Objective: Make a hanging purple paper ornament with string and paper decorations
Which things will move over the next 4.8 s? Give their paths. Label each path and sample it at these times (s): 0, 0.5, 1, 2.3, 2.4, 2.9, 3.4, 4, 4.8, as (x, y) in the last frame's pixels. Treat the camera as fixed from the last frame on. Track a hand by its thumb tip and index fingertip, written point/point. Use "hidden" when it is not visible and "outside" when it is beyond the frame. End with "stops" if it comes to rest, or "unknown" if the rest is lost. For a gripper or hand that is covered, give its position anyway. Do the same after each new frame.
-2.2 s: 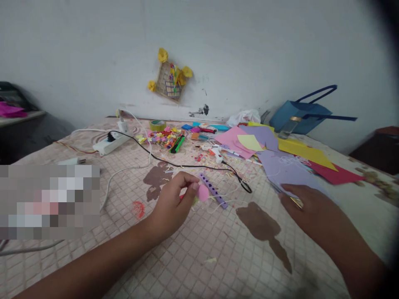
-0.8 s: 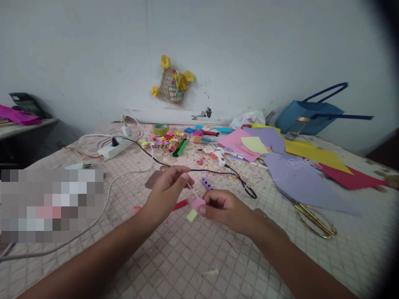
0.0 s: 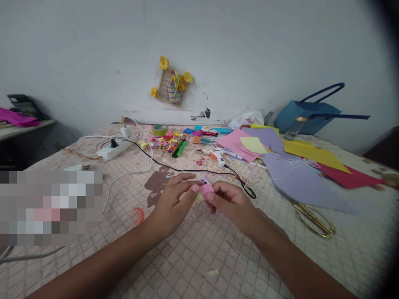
pink and yellow paper ornament with white string: (206, 191) (200, 199) (196, 203) (207, 209) (207, 209) (203, 207) (222, 211) (226, 213) (222, 213)
left hand: (197, 187)/(205, 188) (200, 194)/(201, 201) (195, 184)/(196, 192) (207, 206)/(208, 212) (206, 207)/(207, 214) (202, 207)/(202, 212) (223, 209)/(224, 212) (229, 209)/(230, 209) (225, 209)/(227, 208)
right hand: (205, 194)/(212, 204) (195, 206)/(208, 212) (196, 208)/(203, 216) (204, 194)/(209, 203) (206, 195)/(213, 202) (223, 195)/(226, 196) (242, 197)/(241, 200) (246, 198)/(240, 203) (245, 205)/(237, 207)

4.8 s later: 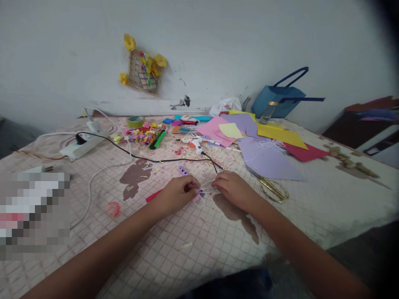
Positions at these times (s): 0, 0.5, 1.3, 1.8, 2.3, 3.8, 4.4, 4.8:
pink and yellow paper ornament with white string: (197, 196) (191, 193) (175, 192) (170, 192) (170, 185) (177, 200) (157, 208) (151, 204)
left hand: (198, 192)/(200, 191) (192, 191)/(196, 190) (175, 190)/(174, 197) (171, 187)/(168, 193) (171, 184)/(170, 189) (181, 183)/(177, 192) (149, 164)/(151, 167) (142, 159)/(145, 163)
right hand: (218, 187)/(212, 190) (222, 181)/(222, 186) (207, 164)/(214, 170) (211, 163)/(215, 168) (214, 163)/(215, 167) (181, 180)/(179, 183) (164, 222)/(158, 200) (153, 217)/(153, 209)

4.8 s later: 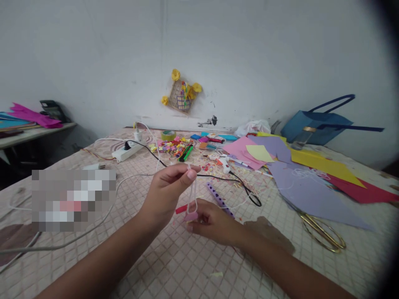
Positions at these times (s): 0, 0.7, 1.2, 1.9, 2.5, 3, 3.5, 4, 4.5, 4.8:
pink and yellow paper ornament with white string: (192, 216) (190, 214) (189, 220) (190, 218) (191, 217) (191, 217) (209, 207) (221, 196) (200, 173) (200, 170)
left hand: (196, 171)/(195, 175) (188, 162)/(191, 165) (182, 156)/(184, 159) (180, 156)/(181, 161) (177, 156)/(180, 157) (176, 155)/(180, 158) (205, 207)/(206, 201) (214, 205)/(217, 180) (199, 175)/(204, 181) (207, 181)/(207, 188)
right hand: (187, 229)/(186, 221) (187, 221)/(191, 225) (189, 225)/(193, 230) (190, 224)/(196, 230) (191, 222)/(201, 228) (191, 222)/(203, 228) (207, 210)/(213, 216) (217, 188)/(223, 205) (206, 185)/(202, 175) (199, 167)/(205, 175)

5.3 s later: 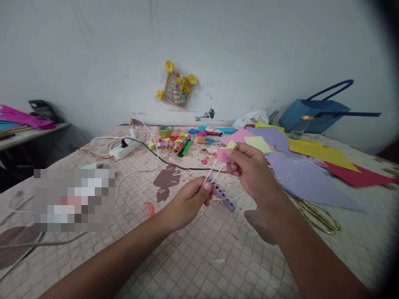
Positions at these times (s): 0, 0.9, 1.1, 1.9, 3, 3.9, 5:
pink and yellow paper ornament with white string: (224, 155) (233, 152) (234, 151) (235, 152) (243, 148) (217, 159) (212, 168)
left hand: (212, 183)/(213, 198) (219, 194)/(222, 210) (219, 194)/(223, 211) (222, 196)/(225, 211) (214, 194)/(215, 210) (208, 179)/(215, 167) (211, 187)/(205, 178)
right hand: (225, 151)/(234, 162) (233, 148)/(246, 159) (234, 148)/(246, 158) (234, 148)/(246, 159) (243, 144)/(252, 153) (215, 154)/(229, 163) (212, 164)/(224, 176)

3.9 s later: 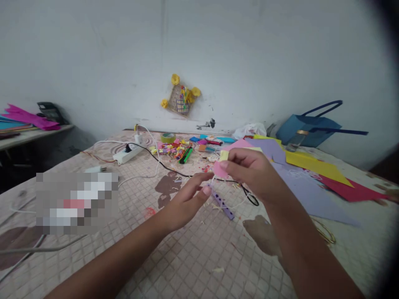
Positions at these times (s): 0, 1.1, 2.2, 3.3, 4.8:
pink and yellow paper ornament with white string: (220, 169) (215, 177) (221, 172) (235, 164) (243, 162)
left hand: (211, 186)/(217, 176) (213, 194)/(208, 186) (210, 192)/(212, 197) (213, 194)/(217, 206) (214, 198)/(219, 207)
right hand: (219, 164)/(231, 173) (215, 173)/(226, 185) (222, 168)/(232, 179) (234, 161)/(244, 168) (242, 160)/(252, 166)

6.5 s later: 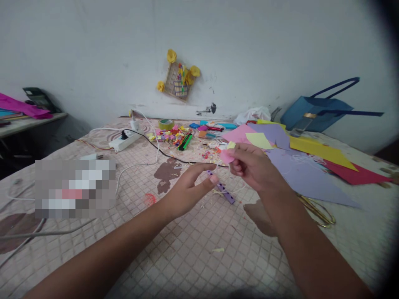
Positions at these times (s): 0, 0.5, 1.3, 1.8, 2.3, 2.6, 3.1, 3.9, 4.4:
pink and yellow paper ornament with white string: (227, 155) (220, 157) (237, 146) (239, 146) (235, 150) (213, 167) (215, 168) (259, 157) (244, 150)
left hand: (217, 177)/(220, 172) (216, 179)/(217, 192) (217, 182)/(214, 199) (217, 184)/(217, 202) (213, 177)/(213, 177) (216, 180)/(215, 172) (214, 180)/(211, 186) (213, 183)/(218, 181) (180, 138)/(176, 134)
right hand: (227, 151)/(238, 159) (221, 153)/(232, 162) (236, 144)/(247, 150) (238, 144)/(249, 149) (234, 148)/(244, 154) (212, 164)/(219, 169) (214, 168)/(221, 171) (263, 153)/(259, 158) (246, 148)/(249, 153)

